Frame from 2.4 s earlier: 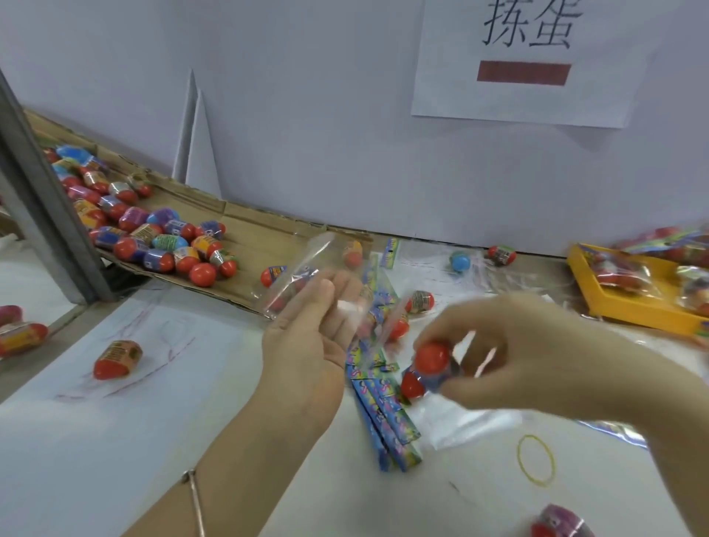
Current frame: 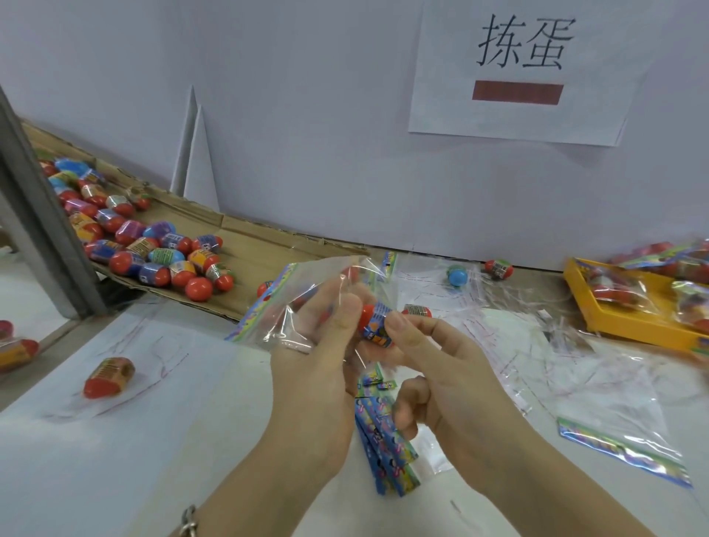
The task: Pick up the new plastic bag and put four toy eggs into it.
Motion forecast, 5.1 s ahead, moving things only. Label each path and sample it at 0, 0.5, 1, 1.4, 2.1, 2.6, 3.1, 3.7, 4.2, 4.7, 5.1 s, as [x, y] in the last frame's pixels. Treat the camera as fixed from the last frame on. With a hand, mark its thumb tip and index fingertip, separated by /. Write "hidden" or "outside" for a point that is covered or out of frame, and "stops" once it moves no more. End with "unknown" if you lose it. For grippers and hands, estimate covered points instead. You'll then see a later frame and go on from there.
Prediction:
clear plastic bag with colorful header: hidden hidden [338, 299] [343, 304] [381, 333] [353, 336] [325, 316] [334, 312] [363, 314] [315, 299] [317, 296]
red toy egg with blue wrapper: [377, 322] [377, 317] [365, 324] [345, 318] [382, 305] [355, 343] [355, 337] [355, 327] [345, 315] [294, 302] [298, 303]
red toy egg with blue wrapper: [411, 404] [411, 404] [411, 404] [411, 404] [411, 404] [411, 404] [411, 404] [411, 404] [411, 404] [411, 404] [469, 304]
right hand: [375, 355]/[372, 324] [378, 338]/[383, 330] [361, 355]/[367, 322] [358, 355]/[356, 333] [379, 334]/[402, 310] [413, 312]/[394, 298] [350, 356]/[341, 328] [362, 351]/[349, 313] [372, 344]/[365, 329] [430, 388]/[390, 362] [476, 322]/[461, 283]

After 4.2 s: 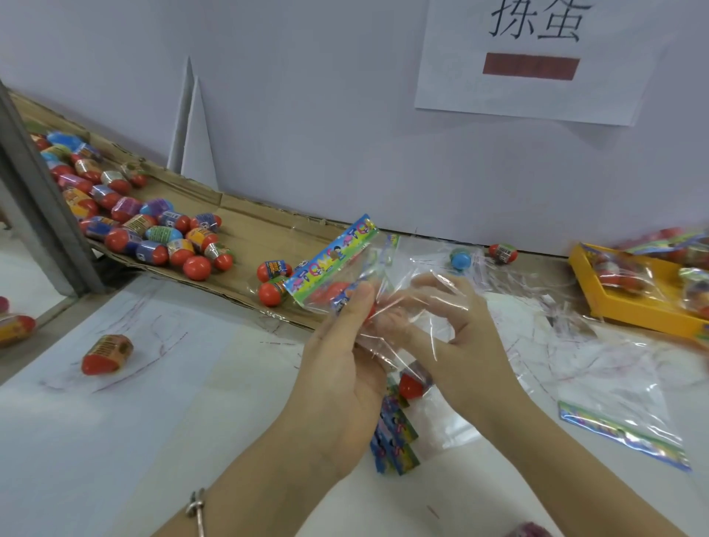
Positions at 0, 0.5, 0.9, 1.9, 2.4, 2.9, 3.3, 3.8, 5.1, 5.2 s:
clear plastic bag with colorful header: [366, 293] [315, 278] [318, 275] [327, 277] [319, 284] [327, 283] [313, 279] [346, 291] [358, 308] [354, 307]
red toy egg with blue wrapper: [346, 298] [294, 283] [299, 284] [310, 286] [304, 292] [320, 297] [296, 298] [330, 302] [362, 329] [359, 334]
red toy egg with blue wrapper: [414, 382] [414, 382] [479, 281] [431, 335] [411, 289] [393, 282] [363, 301] [378, 292] [382, 296] [374, 306]
left hand: [364, 273]/[384, 272] [298, 251]/[309, 266] [303, 255]/[316, 269] [325, 263]/[354, 262] [316, 266]/[346, 272] [342, 271]/[368, 270] [351, 275]/[356, 266] [382, 291]/[385, 282] [391, 297]/[397, 286] [389, 295]/[391, 285]
right hand: [374, 323]/[367, 308] [432, 370]/[392, 343] [483, 302]/[468, 261] [430, 341]/[380, 284] [410, 310]/[418, 278] [395, 309]/[417, 287] [371, 329]/[383, 294] [384, 309]/[400, 251] [399, 302]/[407, 295] [385, 318]/[387, 286]

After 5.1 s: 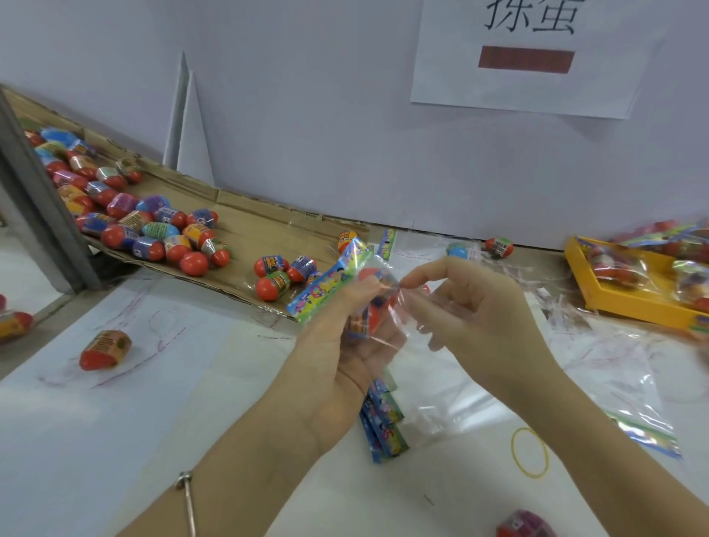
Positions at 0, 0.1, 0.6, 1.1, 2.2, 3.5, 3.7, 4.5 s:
clear plastic bag with colorful header: [354, 301] [350, 300] [308, 280] [306, 269] [288, 256] [309, 262] [301, 262] [301, 261]
red toy egg with blue wrapper: [358, 321] [356, 327] [287, 291] [298, 283] [257, 270] [286, 279] stops
red toy egg with blue wrapper: [377, 288] [369, 298] [297, 260] [299, 252] [282, 239] [317, 248] [310, 246] [311, 246]
red toy egg with orange wrapper: [391, 315] [391, 315] [391, 315] [423, 259] [296, 270] [330, 290] stops
red toy egg with blue wrapper: hidden hidden [358, 312] [358, 312] [358, 312] [371, 252] [386, 237] [390, 256]
left hand: [386, 289]/[393, 279] [384, 287]/[386, 278] [300, 246]/[309, 249] [322, 261]/[321, 258] [302, 247]/[296, 236] [336, 265]/[343, 246] [330, 263]/[338, 243] [337, 264]/[340, 243]
right hand: [395, 295]/[402, 288] [380, 311]/[383, 279] [393, 325]/[382, 290] [432, 286]/[422, 240] [400, 277]/[382, 256] [358, 273]/[369, 250] [378, 250]/[387, 226] [376, 267]/[373, 242]

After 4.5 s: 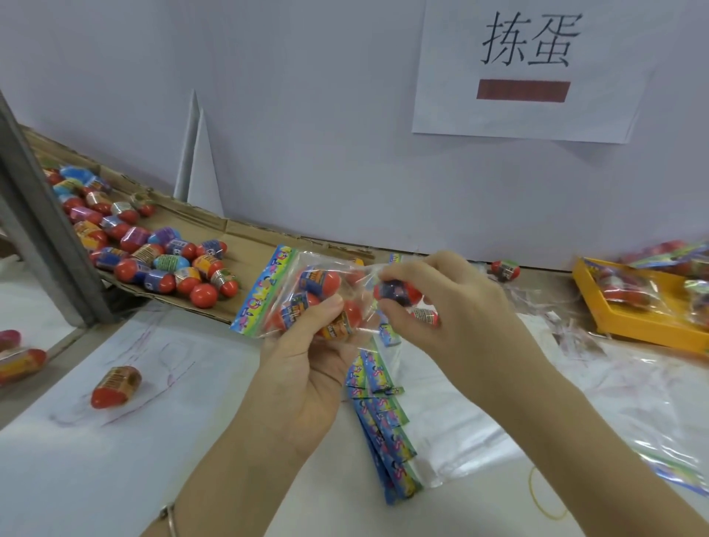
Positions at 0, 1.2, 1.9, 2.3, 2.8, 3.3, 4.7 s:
clear plastic bag with colorful header: [310, 297] [318, 302] [389, 292] [395, 377] [383, 406] [376, 393] [373, 404]
red toy egg with blue wrapper: [292, 312] [301, 318] [373, 319] [403, 412] [385, 430] [384, 419] [384, 427]
red toy egg with blue wrapper: [319, 282] [320, 287] [365, 280] [372, 387] [360, 402] hidden hidden
red toy egg with orange wrapper: [338, 321] [344, 327] [401, 304] [414, 386] [407, 397] [396, 380] [389, 376]
red toy egg with blue wrapper: [398, 291] [363, 285] [400, 260] [388, 345] [379, 363] [365, 360] hidden
left hand: [345, 300]/[347, 277] [353, 309]/[358, 286] [304, 287]/[336, 275] [387, 319]/[402, 296] [369, 310]/[380, 307] [369, 310]/[380, 301] [357, 320]/[359, 293]
right hand: [384, 301]/[380, 276] [386, 295]/[375, 287] [424, 272]/[406, 253] [400, 328]/[385, 315] [399, 289]/[386, 249] [369, 318]/[374, 300] [366, 282]/[375, 303]

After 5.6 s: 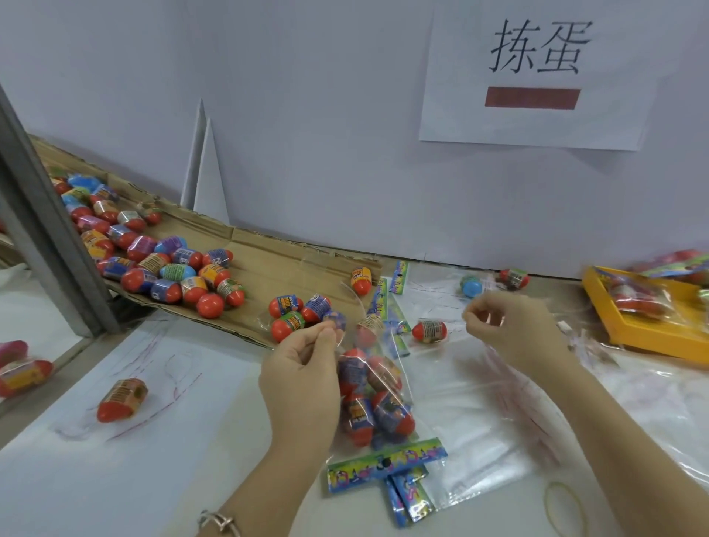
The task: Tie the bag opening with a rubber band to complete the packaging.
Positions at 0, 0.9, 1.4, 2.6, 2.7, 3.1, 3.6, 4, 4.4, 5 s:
clear plastic bag with colorful header: [374, 401] [376, 386] [381, 389] [430, 346] [430, 344] [429, 343] [433, 340] [432, 341] [430, 343] [428, 348]
red toy egg with blue wrapper: [393, 414] [394, 398] [399, 401] [447, 366] [448, 366] [445, 363] [450, 362] [451, 362] [448, 365] [445, 369]
red toy egg with blue wrapper: [358, 420] [360, 407] [365, 412] [409, 364] [411, 362] [407, 361] [414, 359] [414, 359] [412, 362] [409, 366]
red toy egg with orange wrapper: [384, 374] [383, 359] [391, 362] [442, 330] [442, 328] [441, 328] [444, 325] [444, 326] [441, 330] [438, 334]
red toy egg with blue wrapper: [353, 372] [356, 361] [361, 359] [405, 321] [405, 320] [403, 319] [409, 320] [408, 319] [406, 322] [402, 326]
left hand: [328, 324]/[336, 318] [327, 318]/[336, 310] [331, 319]/[342, 310] [283, 265]/[299, 238] [254, 245]/[272, 209] [264, 233]/[264, 232] [273, 257]/[296, 267] [274, 314]/[278, 298] [271, 284]/[287, 293] [227, 231]/[249, 276]
right hand: [465, 318]/[465, 324] [483, 324]/[470, 308] [524, 248]/[500, 262] [442, 302]/[440, 297] [443, 302]/[440, 296] [441, 300]/[437, 293] [444, 299]/[442, 293] [443, 297]/[441, 292] [442, 301]/[439, 295] [437, 304]/[433, 299]

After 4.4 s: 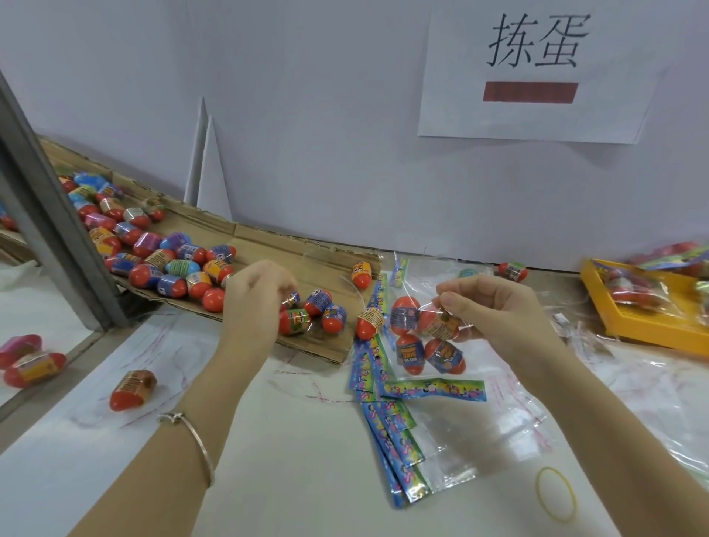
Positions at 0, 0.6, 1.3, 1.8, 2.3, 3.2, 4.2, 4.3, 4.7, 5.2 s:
clear plastic bag with colorful header: [428, 334] [425, 339] [423, 344] [433, 326] [381, 338] [385, 341] [387, 349] [391, 350] [398, 355] [407, 356]
red toy egg with blue wrapper: [444, 355] [442, 360] [440, 365] [454, 346] [398, 360] [403, 363] [406, 366] [410, 367] [420, 368] [430, 367]
red toy egg with blue wrapper: [410, 353] [407, 357] [406, 362] [415, 349] [362, 363] [365, 362] [365, 361] [368, 363] [375, 365] [384, 367]
red toy egg with orange wrapper: [438, 322] [435, 326] [432, 329] [445, 309] [398, 323] [403, 325] [411, 326] [414, 326] [420, 325] [426, 324]
red toy egg with blue wrapper: [404, 314] [400, 319] [399, 321] [405, 302] [363, 318] [366, 317] [369, 314] [372, 315] [375, 316] [379, 316]
left hand: [273, 278]/[288, 287] [229, 228]/[251, 271] unknown
right hand: [439, 294]/[436, 288] [434, 297]/[430, 292] [431, 302]/[425, 300] [451, 275]/[442, 268] [410, 302]/[405, 297] [417, 305]/[412, 291] [437, 310]/[430, 296] [441, 307]/[427, 287] [442, 304]/[442, 298] [454, 296]/[458, 297]

